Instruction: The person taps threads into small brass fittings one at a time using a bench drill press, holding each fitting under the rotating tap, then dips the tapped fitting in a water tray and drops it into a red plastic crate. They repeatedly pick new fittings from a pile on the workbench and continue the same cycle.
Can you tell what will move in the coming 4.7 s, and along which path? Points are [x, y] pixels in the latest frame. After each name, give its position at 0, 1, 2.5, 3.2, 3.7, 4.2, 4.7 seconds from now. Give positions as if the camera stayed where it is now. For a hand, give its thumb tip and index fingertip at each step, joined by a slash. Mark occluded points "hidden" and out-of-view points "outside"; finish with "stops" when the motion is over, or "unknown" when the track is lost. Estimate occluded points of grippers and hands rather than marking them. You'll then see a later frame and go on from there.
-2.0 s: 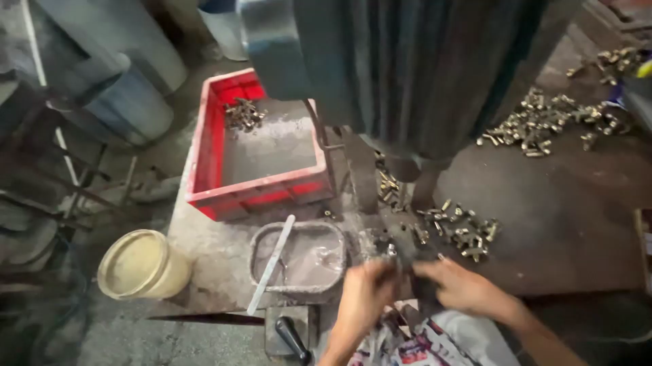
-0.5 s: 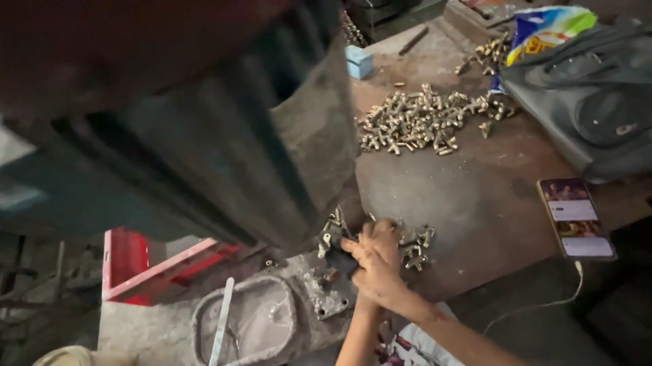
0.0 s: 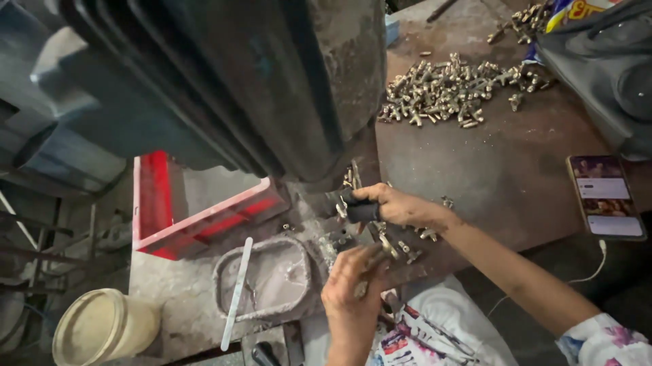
black handheld fitting holder: [359, 208] [360, 205] [356, 210] [357, 215] [354, 217] [365, 222] [356, 216]
small brass fitting: [373, 260] [346, 244] stops
left hand: [381, 266]/[373, 244] [395, 270]/[394, 260] [336, 269]/[332, 260] [328, 257]/[317, 242] [318, 264]/[305, 248] [310, 240]/[313, 220] [323, 237]/[321, 224]
right hand: [353, 217]/[345, 216] [362, 212]/[351, 203] [364, 221]/[353, 207] [359, 223]/[346, 215] [360, 225]/[342, 218] [382, 238]/[373, 220] [361, 225]/[354, 208]

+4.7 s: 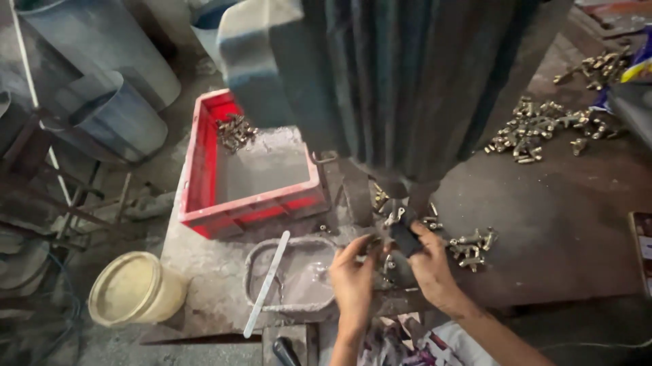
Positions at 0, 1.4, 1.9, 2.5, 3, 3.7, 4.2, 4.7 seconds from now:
black handheld fitting holder: [404, 236] [407, 261] [414, 252] [402, 245] [414, 227] [413, 223] [409, 232] [406, 236]
small brass fitting: [394, 218] [304, 199] hidden hidden hidden hidden hidden hidden
small brass fitting: [389, 264] hidden [401, 233] [388, 234] [394, 224] [393, 219] [394, 215] [397, 222]
small brass fitting: hidden hidden hidden hidden [451, 303] [391, 261] stops
left hand: [373, 252]/[372, 239] [311, 254]/[299, 231] [401, 249]/[393, 233] [436, 254]/[439, 228] [441, 305]/[439, 287] [438, 248]/[432, 249] [368, 318]/[374, 300] [328, 264]/[327, 258]
right hand: [409, 245]/[403, 227] [433, 286]/[407, 270] [413, 257]/[405, 242] [413, 255]/[404, 227] [408, 235]/[396, 231] [409, 232]/[398, 225] [415, 240]/[406, 225] [405, 246]/[392, 233]

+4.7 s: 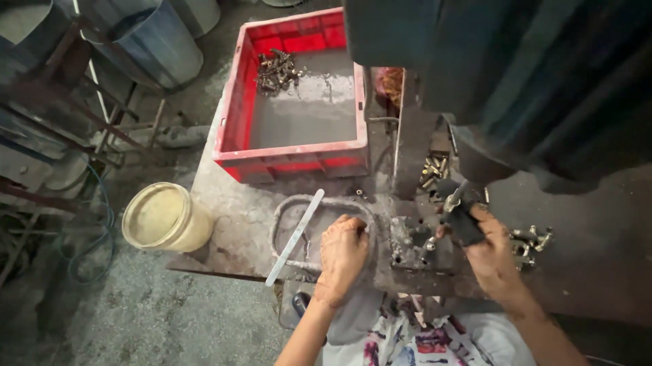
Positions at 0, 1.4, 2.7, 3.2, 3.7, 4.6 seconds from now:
black handheld fitting holder: [461, 220] [457, 216] [447, 260] [437, 242] [449, 226] [452, 204]
small brass fitting: [451, 202] [443, 196] [425, 235] [404, 252] hidden hidden
small brass fitting: [429, 245] [429, 245] hidden hidden [448, 203] [433, 197]
left hand: [363, 233]/[362, 227] [420, 235]/[423, 223] [425, 252]/[424, 236] [418, 252]/[408, 230] [444, 219]/[426, 192] [465, 239]/[469, 227]
right hand: [458, 230]/[445, 214] [460, 224]/[447, 211] [467, 270]/[446, 239] [461, 259]/[441, 232] [462, 242]/[466, 214] [461, 206]/[447, 189]

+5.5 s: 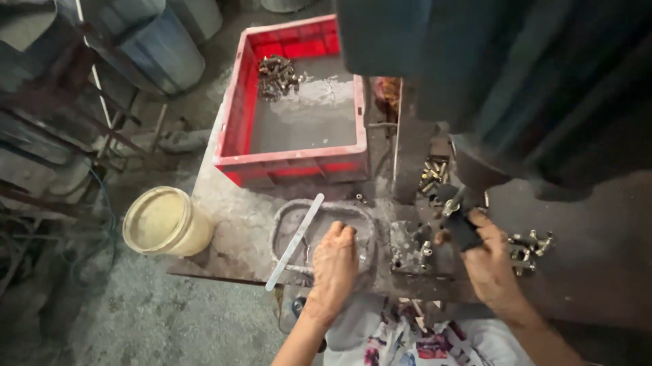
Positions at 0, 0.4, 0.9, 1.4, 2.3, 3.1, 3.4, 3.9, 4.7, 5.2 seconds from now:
black handheld fitting holder: [461, 226] [458, 232] [453, 220] [453, 216] [453, 219] [477, 310] [442, 247] [457, 234] [451, 221] [464, 216]
small brass fitting: [450, 207] [448, 212] [442, 200] [442, 196] [441, 199] [435, 322] hidden hidden hidden hidden
small brass fitting: [426, 249] [426, 249] [426, 249] [426, 249] [426, 249] [426, 249] [438, 234] [460, 209] [437, 208] [449, 208]
small brass fitting: hidden hidden hidden hidden hidden hidden hidden hidden [491, 277] [468, 264]
left hand: [349, 246]/[353, 235] [354, 236]/[353, 228] [413, 277]/[409, 268] [412, 244]/[406, 230] [411, 242]/[397, 221] [429, 335]/[430, 322] [381, 244]/[384, 227] [450, 220]/[448, 200] [492, 283]/[488, 274] [481, 283]/[488, 265]
right hand: [458, 238]/[451, 223] [448, 236]/[440, 217] [452, 221]/[440, 213] [465, 233]/[464, 210] [453, 221]/[438, 213] [489, 315]/[459, 297] [465, 266]/[442, 242] [463, 245]/[454, 224] [452, 231]/[437, 216] [459, 223]/[445, 216]

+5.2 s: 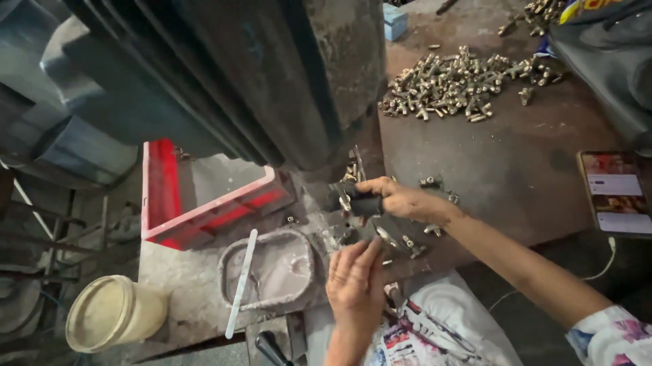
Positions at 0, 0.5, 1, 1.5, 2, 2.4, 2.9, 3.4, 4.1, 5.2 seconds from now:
black handheld fitting holder: [362, 203] [357, 203] [368, 203] [366, 210] [360, 208] [357, 203] [359, 204] [360, 208] [359, 231] [363, 214]
small brass fitting: [344, 200] [340, 203] [352, 190] [352, 198] [346, 196] [343, 190] [345, 189] [347, 194] [334, 213] hidden
small brass fitting: [384, 244] [364, 239] [346, 234] [346, 234] [346, 234] [346, 234] [346, 234] [346, 234] hidden [346, 207]
left hand: [379, 255]/[375, 237] [373, 246]/[372, 223] [335, 273]/[336, 262] [292, 244]/[292, 239] [322, 267]/[320, 260] [339, 258]/[332, 249] [329, 228]/[326, 215] [326, 257]/[317, 243] [327, 225]/[325, 212] [359, 236]/[355, 213]
right hand: [358, 210]/[349, 209] [365, 203]/[352, 189] [374, 219]/[355, 207] [366, 219]/[354, 214] [361, 218]/[348, 210] [360, 208]/[346, 201] [361, 207]/[349, 201] [361, 208]/[350, 206] [378, 236]/[359, 219] [378, 218]/[377, 195]

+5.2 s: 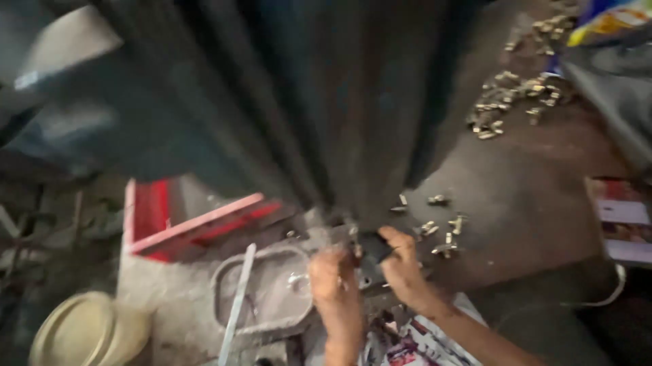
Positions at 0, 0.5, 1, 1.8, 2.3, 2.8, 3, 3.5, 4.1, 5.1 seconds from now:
black handheld fitting holder: [372, 249] [367, 251] [374, 239] [369, 222] [380, 223] [375, 245] [375, 246] [372, 241] [372, 235] [376, 235]
small brass fitting: [356, 244] [351, 238] [356, 241] [352, 224] [359, 218] [358, 232] [358, 234] [356, 228] stops
left hand: [374, 280]/[369, 256] [434, 229]/[427, 217] [387, 308]/[386, 283] [436, 251]/[439, 245] [421, 288]/[408, 279] [291, 291]/[292, 283] [285, 284]/[286, 275] [339, 303]/[335, 298] [341, 273]/[343, 253] [319, 264]/[300, 240]
right hand: [388, 253]/[386, 229] [385, 258]/[370, 235] [373, 248]/[359, 248] [371, 228]/[355, 219] [386, 229]/[371, 211] [373, 248]/[360, 240] [376, 252]/[366, 247] [377, 245]/[370, 232] [379, 245]/[358, 228] [376, 240]/[370, 226]

